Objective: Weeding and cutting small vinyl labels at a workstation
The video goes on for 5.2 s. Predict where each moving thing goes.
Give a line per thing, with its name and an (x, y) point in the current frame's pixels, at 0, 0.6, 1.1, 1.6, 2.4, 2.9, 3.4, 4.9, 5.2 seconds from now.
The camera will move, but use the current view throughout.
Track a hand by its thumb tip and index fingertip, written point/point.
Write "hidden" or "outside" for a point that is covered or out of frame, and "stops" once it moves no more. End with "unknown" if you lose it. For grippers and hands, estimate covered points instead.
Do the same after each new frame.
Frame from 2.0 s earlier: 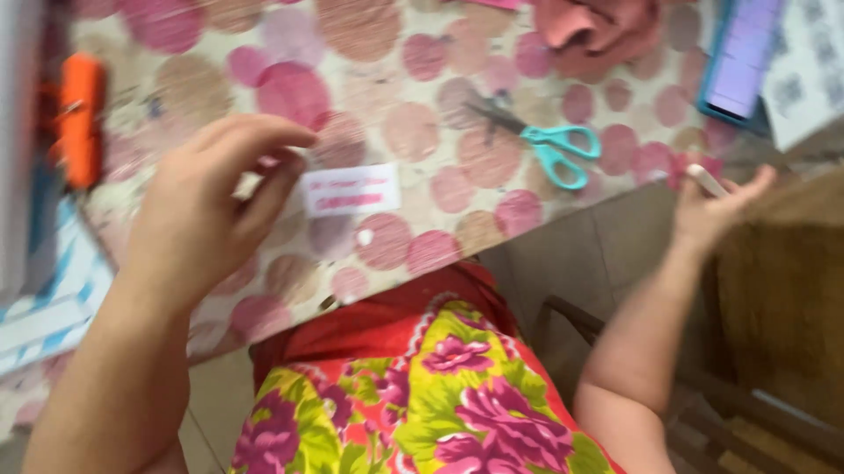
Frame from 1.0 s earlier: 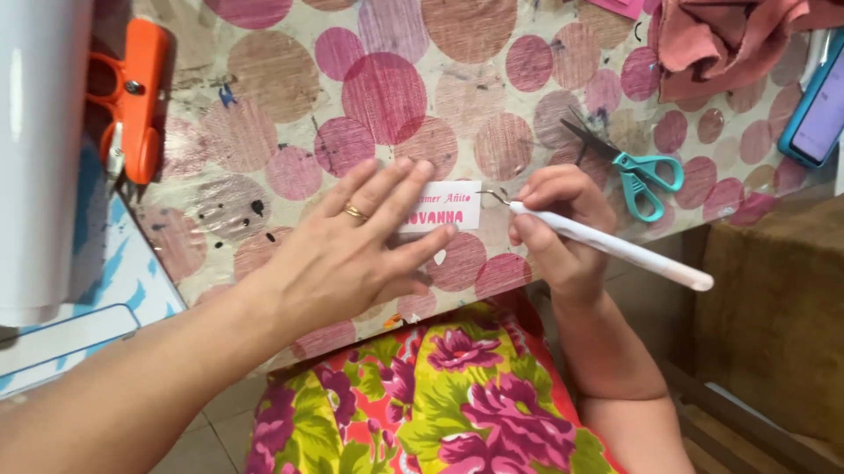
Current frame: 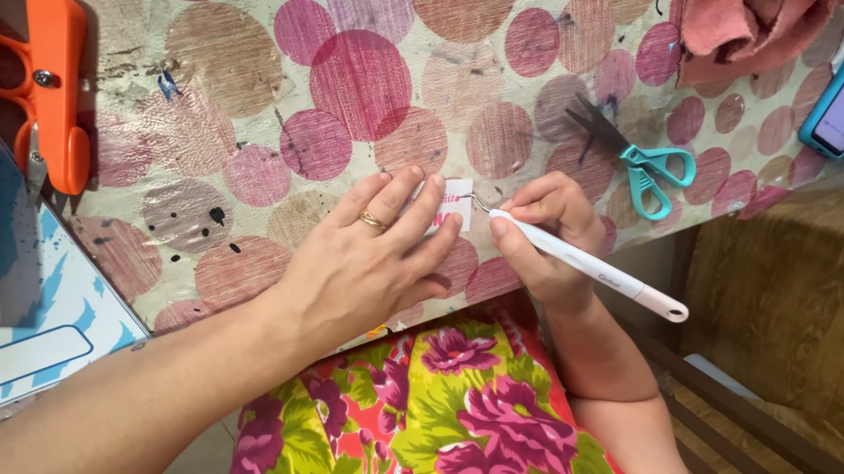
white hooked weeding tool: (580, 259) (586, 254) (587, 257) (575, 265) (593, 279) (617, 330) (627, 342) (771, 334) (586, 280)
white label with pink lettering: (438, 207) (438, 207) (438, 207) (438, 207) (438, 207) (435, 208) (430, 233) (430, 233) (424, 210)
left hand: (448, 294)/(457, 219) (451, 294)/(457, 220) (451, 293)/(455, 217) (451, 293)/(456, 217) (447, 294)/(459, 217) (478, 308)/(473, 245) (358, 232)/(325, 221) (416, 316)/(427, 309) (341, 284)/(410, 254)
right hand: (495, 218)/(524, 223) (502, 216)/(528, 222) (502, 219)/(530, 227) (493, 221)/(523, 228) (498, 227)/(530, 241) (522, 291)/(549, 296) (556, 296)/(577, 299) (760, 343)/(692, 306) (476, 253)/(495, 244)

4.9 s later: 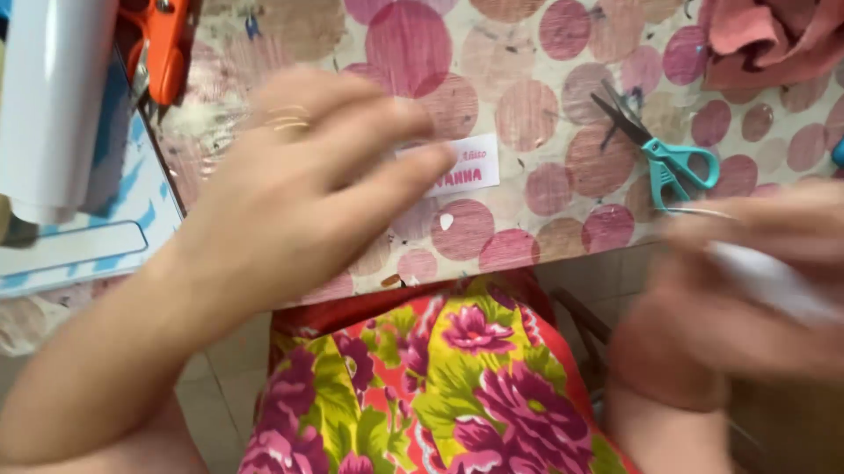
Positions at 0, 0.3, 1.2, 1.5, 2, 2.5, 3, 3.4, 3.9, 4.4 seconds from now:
white hooked weeding tool: (765, 276) (590, 227) (553, 213) (552, 218) (556, 212) (556, 210) (558, 212) (552, 219) (553, 220) (558, 213)
left hand: (428, 207)/(437, 184) (364, 229)/(430, 203) (394, 237)/(424, 202) stops
right hand: (752, 279)/(692, 258) (490, 198)/(508, 191) (462, 189)/(490, 188) (460, 196)/(489, 194) (465, 191)/(494, 190) (463, 192)/(491, 190) (465, 193)/(492, 190) (459, 196)/(487, 193) (461, 194)/(488, 194) (465, 192)/(494, 190)

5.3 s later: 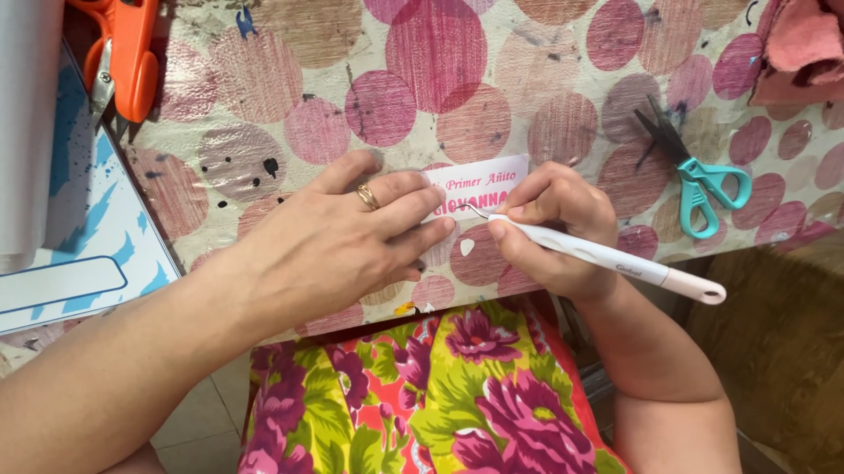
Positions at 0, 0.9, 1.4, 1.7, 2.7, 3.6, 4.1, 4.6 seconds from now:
white hooked weeding tool: (597, 254) (599, 255) (617, 253) (629, 266) (596, 265) (599, 258) (604, 265) (599, 361)
white label with pink lettering: (475, 187) (476, 187) (475, 192) (468, 192) (467, 188) (468, 190) (470, 192) (463, 200)
left hand: (407, 274)/(448, 223) (395, 262)/(449, 232) (413, 224)/(415, 225) (384, 242)/(455, 217) (397, 245)/(452, 215) (402, 246)/(450, 219) (396, 248)/(455, 222) (475, 306)/(471, 283)
right hand: (491, 222)/(524, 223) (490, 225)/(524, 227) (496, 240)/(526, 243) (527, 225)/(557, 231) (494, 226)/(527, 227) (497, 223)/(529, 222) (498, 234)/(533, 236) (503, 318)/(533, 316)

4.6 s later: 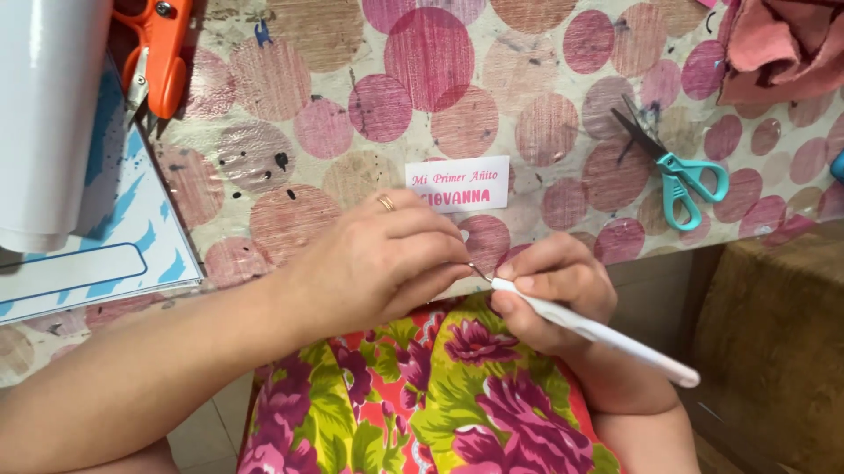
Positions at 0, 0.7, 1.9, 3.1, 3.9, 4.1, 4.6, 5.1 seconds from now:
white hooked weeding tool: (587, 328) (600, 337) (584, 363) (520, 374) (548, 382) (553, 384) (545, 383) (620, 276)
left hand: (469, 277)/(465, 258) (473, 278)/(466, 263) (458, 255)/(456, 251) (455, 263)/(448, 272) (440, 256)/(434, 253) (453, 265)/(435, 266) (483, 283)/(477, 267) (467, 284)/(481, 275)
right hand: (497, 294)/(524, 289) (533, 287)/(557, 298) (525, 299)/(555, 318) (472, 312)/(501, 314) (497, 306)/(527, 319) (500, 312)/(531, 321) (489, 314)/(518, 318) (545, 222)/(556, 210)

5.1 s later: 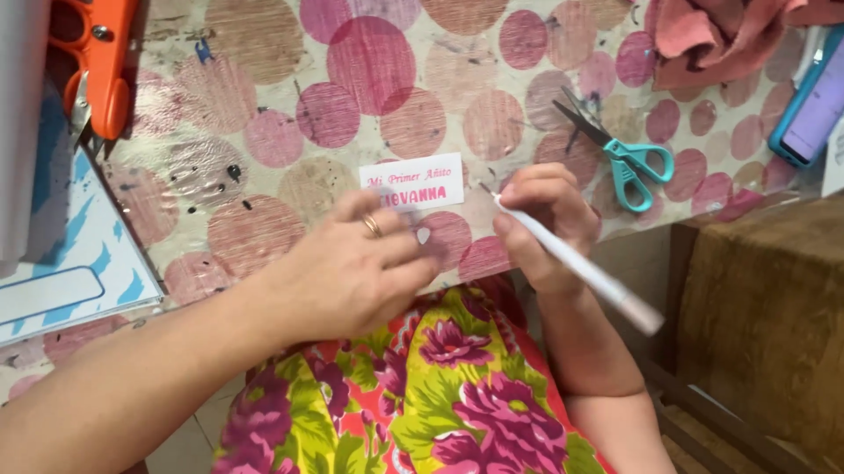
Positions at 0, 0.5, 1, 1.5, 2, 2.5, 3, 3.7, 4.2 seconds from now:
white hooked weeding tool: (574, 258) (559, 231) (552, 243) (562, 231) (559, 231) (558, 230) (559, 230) (559, 229) (544, 251)
left hand: (430, 280)/(444, 270) (415, 264)/(435, 212) (421, 260)/(433, 211) (416, 260)/(433, 211) (424, 250)/(434, 193) stops
right hand: (500, 213)/(509, 201) (478, 200)/(493, 203) (471, 206)/(488, 210) (481, 203)/(498, 207) (477, 200)/(497, 204) (478, 198)/(497, 201) (478, 199)/(499, 204) (478, 200)/(495, 200) (470, 211)/(488, 213)

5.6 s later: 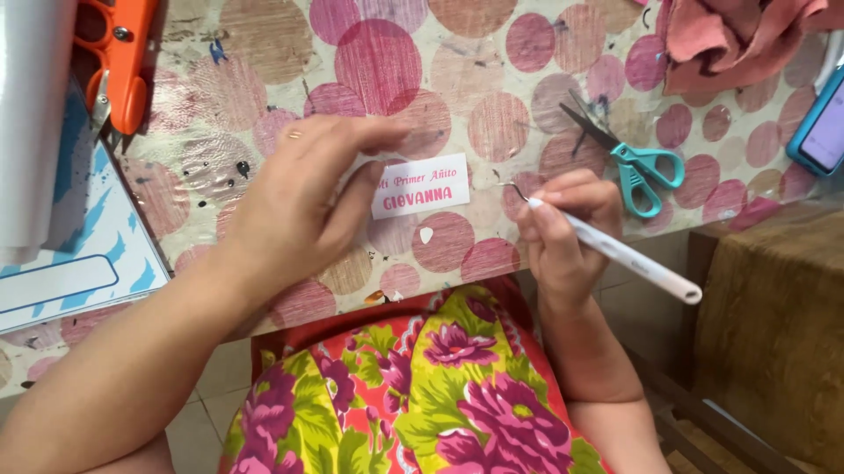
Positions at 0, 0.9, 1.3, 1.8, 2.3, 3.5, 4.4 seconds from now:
white hooked weeding tool: (607, 245) (617, 278) (640, 262) (492, 128) (503, 127) (707, 117) (680, 114)
white label with pink lettering: (419, 186) (416, 179) (403, 156) (403, 163) (404, 162) (408, 161) (411, 149)
left hand: (376, 172)/(403, 137) (389, 212)/(389, 95) (371, 200)/(368, 80) (369, 195)/(382, 106) (368, 195)/(381, 105) (360, 189)/(395, 117) (257, 62)/outside
right hand: (545, 200)/(559, 205) (560, 225)/(563, 229) (560, 210)/(558, 218) (471, 166)/(465, 167) (488, 159)/(484, 168) (679, 127)/(700, 134) (671, 153)/(678, 144)

